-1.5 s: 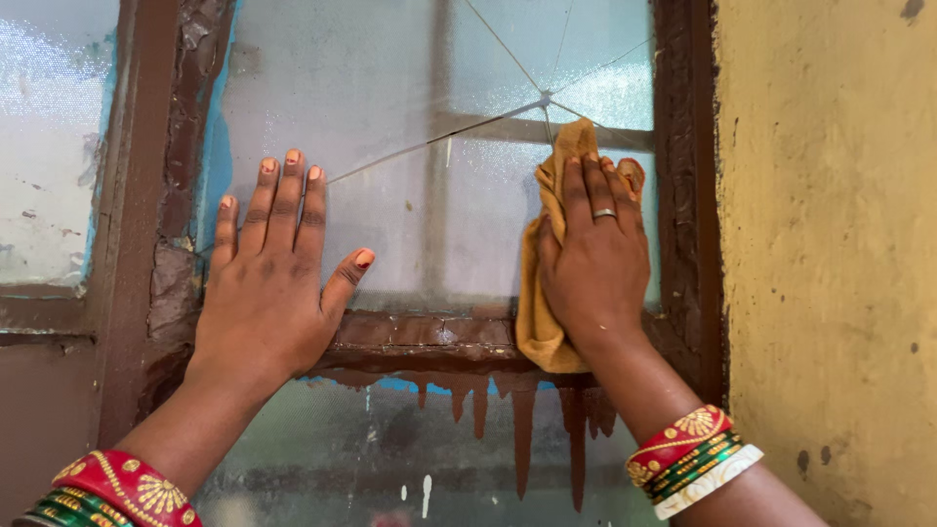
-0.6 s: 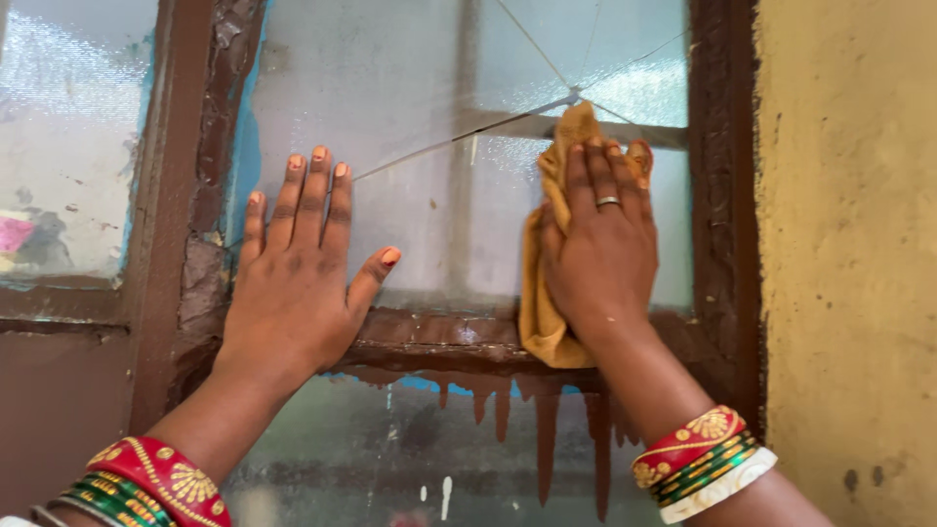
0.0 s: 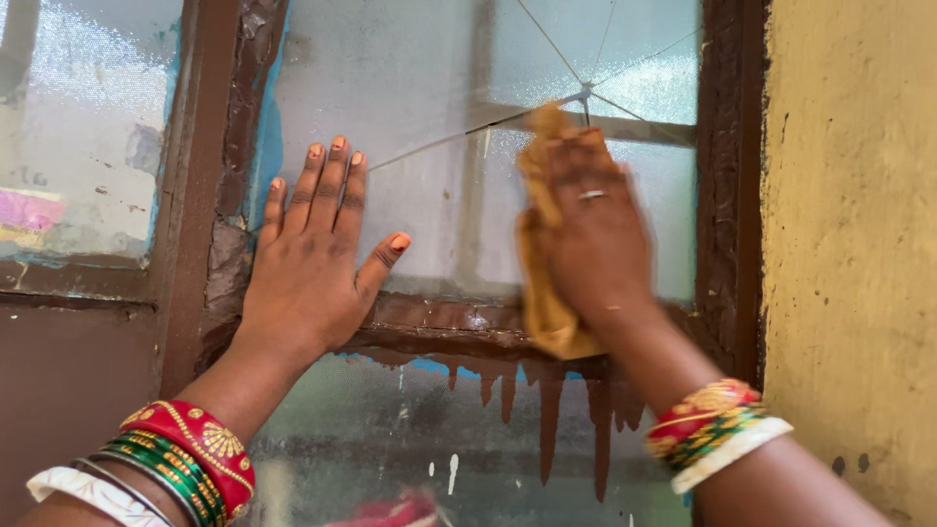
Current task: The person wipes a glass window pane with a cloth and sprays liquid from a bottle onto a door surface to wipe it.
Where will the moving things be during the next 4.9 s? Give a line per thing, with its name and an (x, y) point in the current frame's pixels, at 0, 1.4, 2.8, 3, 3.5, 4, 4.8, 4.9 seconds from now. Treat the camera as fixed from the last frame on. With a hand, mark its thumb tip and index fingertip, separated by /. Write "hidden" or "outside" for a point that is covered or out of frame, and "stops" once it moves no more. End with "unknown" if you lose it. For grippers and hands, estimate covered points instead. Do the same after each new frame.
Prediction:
mustard yellow cloth: (567, 230) (464, 254) (623, 225) (567, 234) (569, 238) (486, 252) (503, 255) (446, 266)
right hand: (533, 216)/(557, 140) (444, 244)/(460, 164) (602, 203)/(630, 141) (540, 217)/(573, 147) (536, 223)/(552, 150) (461, 236)/(493, 165) (479, 238)/(502, 158) (416, 252)/(429, 170)

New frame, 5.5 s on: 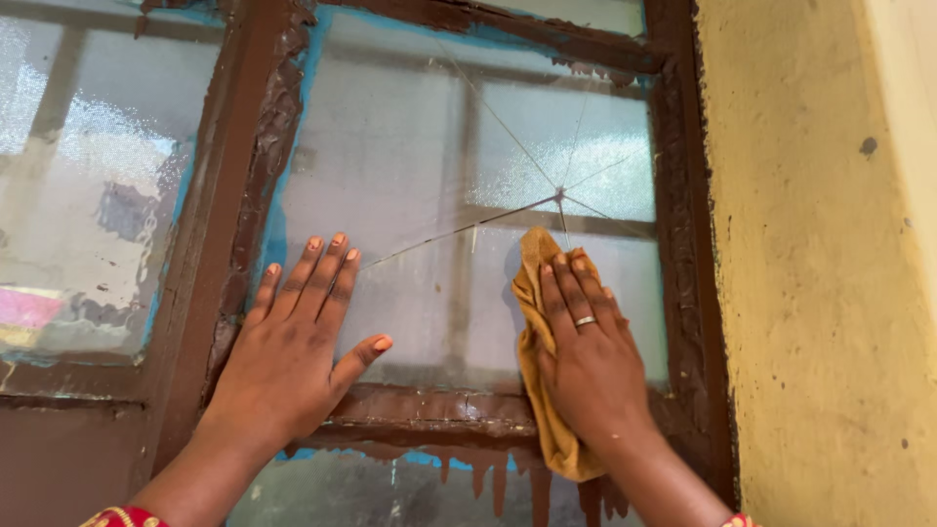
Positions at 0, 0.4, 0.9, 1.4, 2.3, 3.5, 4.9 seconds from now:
mustard yellow cloth: (564, 348) (446, 362) (554, 338) (440, 337) (470, 337) (564, 386) outside
left hand: (386, 341)/(349, 251) (383, 343)/(342, 245) (386, 341)/(349, 248) (382, 341)/(339, 246) (372, 342)/(339, 251) (372, 437)/(329, 357) outside/(324, 514)
right hand: (539, 335)/(547, 266) (410, 348)/(423, 276) (534, 323)/(542, 255) (405, 326)/(416, 254) (440, 344)/(442, 273) (536, 386)/(554, 319) outside

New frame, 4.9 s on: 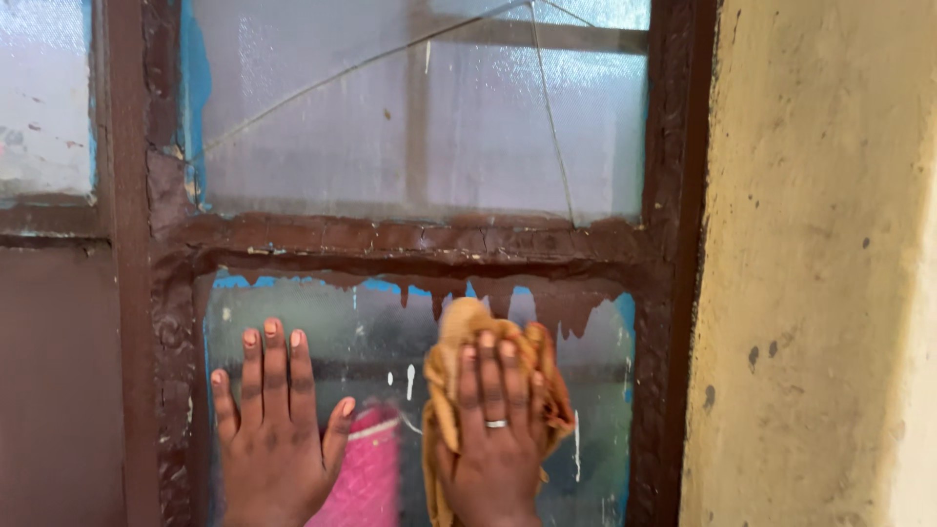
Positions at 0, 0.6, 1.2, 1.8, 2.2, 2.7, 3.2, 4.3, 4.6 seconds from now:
mustard yellow cloth: (489, 405) (517, 420) (480, 440) (513, 458) (433, 477) (506, 477) (421, 489) (553, 481) (537, 475)
left hand: (348, 402)/(293, 335) (350, 449)/(301, 381) (348, 448)/(305, 379) (348, 447)/(311, 379) (339, 453)/(305, 388) (334, 471)/(306, 408) (337, 492)/(303, 410) (336, 482)/(294, 415) (337, 479)/(290, 413)
right hand: (444, 412)/(480, 347) (471, 420)/(504, 360) (438, 448)/(463, 389) (492, 452)/(520, 402) (407, 475)/(436, 423) (485, 463)/(518, 416) (383, 490)/(389, 434) (522, 474)/(548, 422) (504, 469)/(542, 420)

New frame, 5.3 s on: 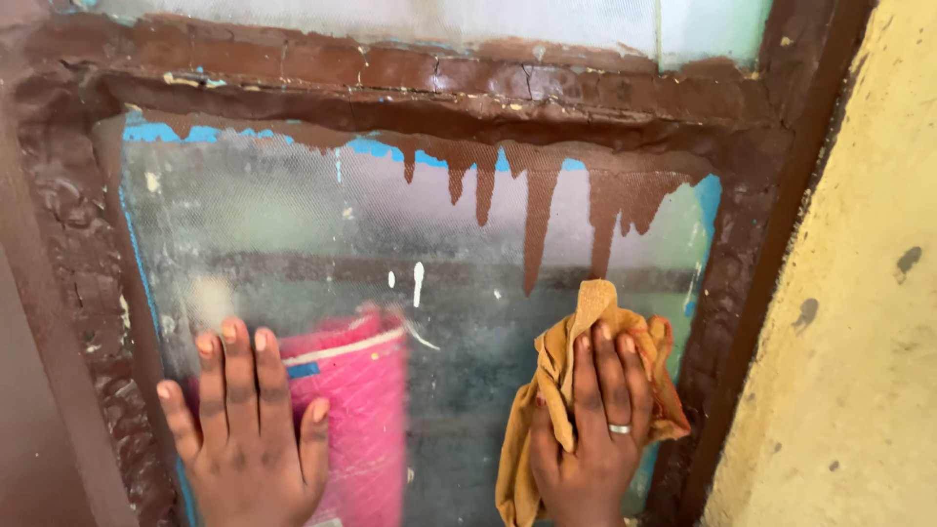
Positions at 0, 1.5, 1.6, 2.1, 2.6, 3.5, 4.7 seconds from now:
mustard yellow cloth: (589, 401) (462, 407) (463, 410) (613, 401) (462, 403) (421, 411) (555, 314)
left hand: (320, 398)/(258, 332) (313, 403)/(260, 338) (314, 405)/(258, 339) (315, 403)/(258, 339) (315, 407)/(262, 342) (315, 422)/(269, 355) (302, 315)/(244, 216)
right hand: (539, 391)/(576, 337) (408, 411)/(435, 345) (403, 418)/(417, 352) (561, 389)/(609, 339) (408, 414)/(417, 348) (373, 415)/(382, 351) (513, 292)/(558, 222)

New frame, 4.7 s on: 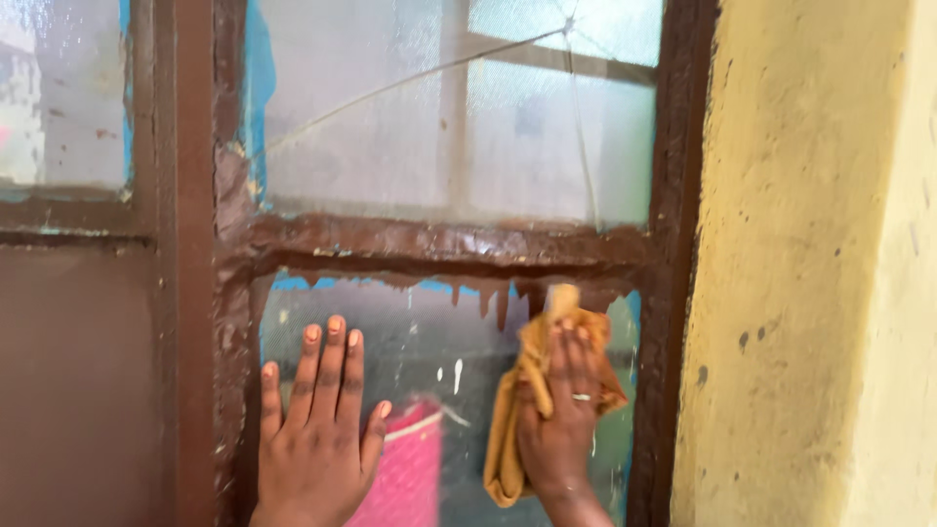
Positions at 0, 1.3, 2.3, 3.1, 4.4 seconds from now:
mustard yellow cloth: (556, 389) (554, 194) (483, 163) (537, 157) (477, 171)
left hand: (385, 404)/(350, 335) (421, 220)/(402, 135) (416, 170)/(393, 82) (447, 177)/(386, 81) (435, 167)/(370, 61)
right hand: (523, 376)/(553, 327) (518, 195)/(531, 133) (450, 190)/(448, 122) (496, 150)/(517, 84) (437, 170)/(451, 98)

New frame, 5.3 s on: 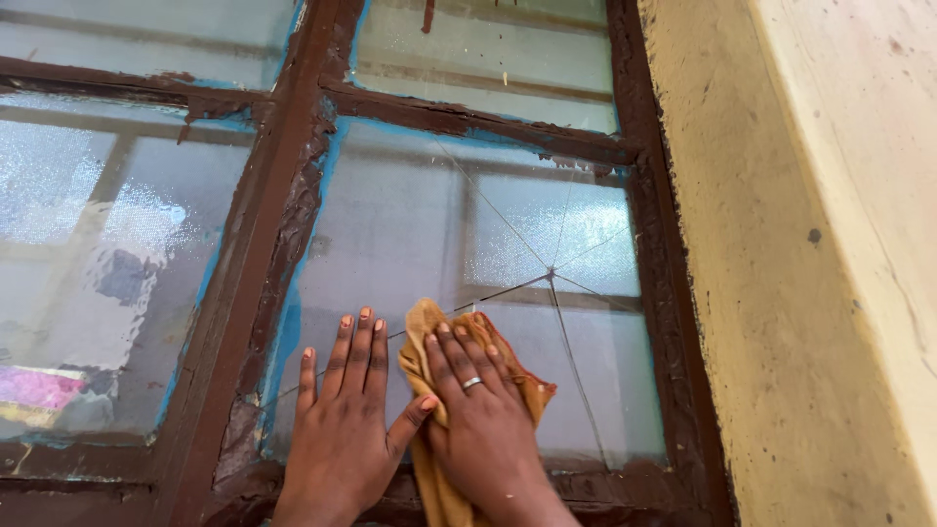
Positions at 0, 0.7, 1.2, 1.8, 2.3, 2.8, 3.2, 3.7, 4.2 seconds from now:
mustard yellow cloth: (466, 403) (483, 404) (558, 407) (435, 372) (463, 397) (495, 395) (437, 409) (406, 418) (478, 383)
left hand: (431, 401)/(374, 325) (428, 395)/(370, 324) (431, 399)/(379, 321) (495, 437)/(440, 344) (490, 435)/(478, 347) (539, 412)/(523, 329) (482, 424)/(451, 336) (436, 441)/(429, 357) (518, 402)/(492, 320)
right hand: (430, 396)/(439, 335) (437, 393)/(454, 330) (521, 398)/(533, 337) (487, 343)/(478, 301) (537, 380)/(573, 325) (560, 372)/(585, 323) (546, 372)/(584, 321) stops

